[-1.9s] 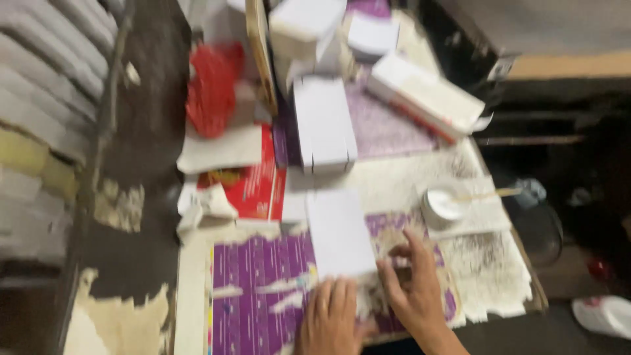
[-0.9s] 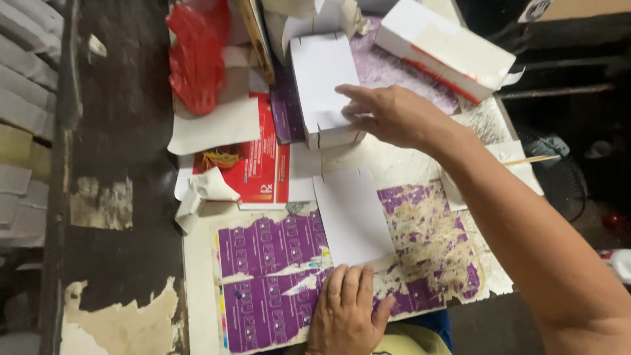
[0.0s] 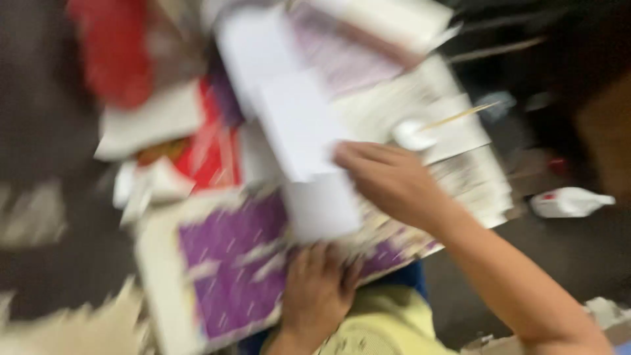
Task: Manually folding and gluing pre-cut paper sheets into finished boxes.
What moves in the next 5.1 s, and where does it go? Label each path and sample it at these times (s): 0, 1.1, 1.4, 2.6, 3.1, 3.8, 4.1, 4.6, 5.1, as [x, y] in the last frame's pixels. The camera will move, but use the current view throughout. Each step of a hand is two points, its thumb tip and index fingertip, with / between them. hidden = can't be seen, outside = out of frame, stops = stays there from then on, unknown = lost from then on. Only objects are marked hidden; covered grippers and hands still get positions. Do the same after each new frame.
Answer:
white pre-cut paper sheet: [300, 123] [321, 193] stops
left hand: [356, 269]/[333, 249] [339, 270]/[327, 262] [314, 260]/[305, 233] [316, 245]/[322, 235] [316, 242]/[320, 236] [309, 249]/[348, 231] [313, 249]/[348, 233] stops
right hand: [352, 180]/[335, 156] [361, 258]/[334, 209] [360, 257]/[332, 209] [362, 253]/[337, 205] [369, 230]/[341, 188] [356, 223]/[339, 169] [362, 238]/[351, 176] [363, 259]/[356, 197] [384, 253]/[356, 238]

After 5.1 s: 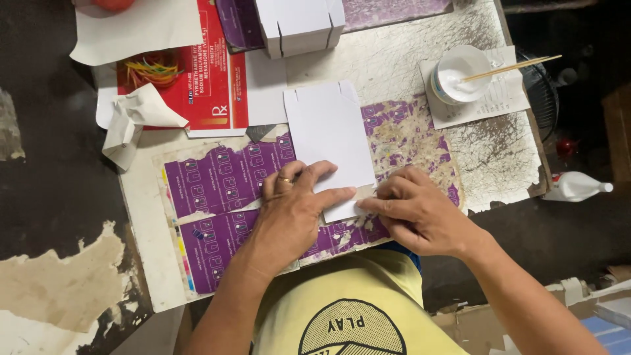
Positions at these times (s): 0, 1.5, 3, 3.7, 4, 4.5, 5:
white pre-cut paper sheet: [330, 151] [330, 150] [331, 146] [333, 145] [335, 135] [325, 146] [323, 144]
left hand: [315, 209]/[353, 196] [318, 211]/[345, 203] [313, 208]/[349, 177] [359, 260]/[337, 210] [342, 238]/[332, 203] [321, 219]/[316, 202] [345, 244]/[318, 201]
right hand: [392, 223]/[362, 203] [355, 242]/[330, 219] [353, 204]/[368, 152] [354, 205]/[358, 147] [365, 197]/[365, 146] [362, 209]/[349, 162] [308, 25]/outside

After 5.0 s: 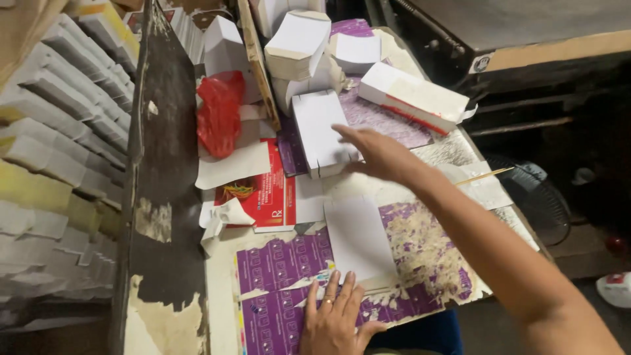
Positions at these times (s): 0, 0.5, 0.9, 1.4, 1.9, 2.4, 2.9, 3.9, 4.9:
white pre-cut paper sheet: [323, 129] [318, 128] [353, 239] [356, 244] [364, 242] stops
left hand: [383, 327]/[357, 288] [378, 317]/[355, 285] [374, 309]/[357, 283] [375, 311]/[355, 287] [339, 285]/[329, 272] [347, 297]/[346, 284] [352, 292]/[351, 287] [362, 290]/[361, 283] [346, 292]/[385, 281]
right hand: [345, 167]/[335, 122] [339, 159]/[322, 138] [382, 277]/[363, 245] [361, 263]/[360, 227] [369, 264]/[366, 226] [374, 269]/[369, 234] [372, 269]/[369, 233] [389, 282]/[381, 220] [416, 305]/[389, 288]

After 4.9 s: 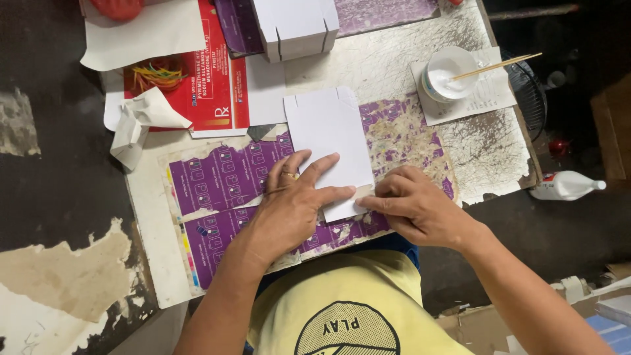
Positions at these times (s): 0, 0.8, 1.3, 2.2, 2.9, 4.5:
white pre-cut paper sheet: [329, 152] [325, 151] [324, 151] [325, 153] [329, 142] [316, 194]
white pre-cut paper sheet: [296, 16] [296, 16] [296, 16] [296, 16] [296, 16] [281, 104]
left hand: [307, 206]/[353, 192] [306, 203]/[351, 191] [313, 204]/[341, 197] [313, 205]/[352, 195] [319, 234]/[334, 204] [333, 248]/[317, 207]
right hand: [387, 216]/[358, 200] [387, 221]/[356, 214] [356, 235]/[328, 217] [361, 233]/[364, 179] [350, 199]/[351, 145] [342, 165]/[310, 129]

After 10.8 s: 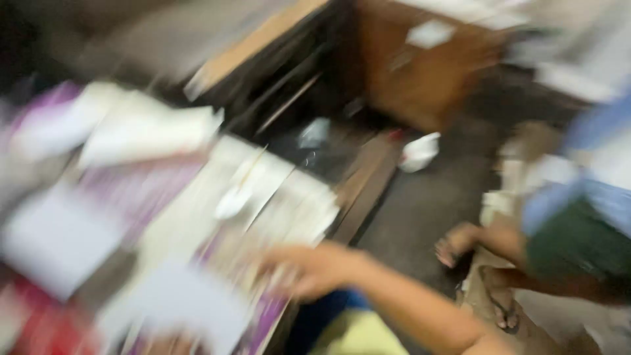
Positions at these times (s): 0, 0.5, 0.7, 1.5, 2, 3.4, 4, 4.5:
right hand: [275, 297]/[248, 260] [248, 292]/[209, 258] [242, 299]/[196, 273] [226, 306]/[189, 248] [228, 307]/[189, 249] [246, 208]/[232, 192] [249, 209]/[236, 204] [246, 208]/[234, 200]

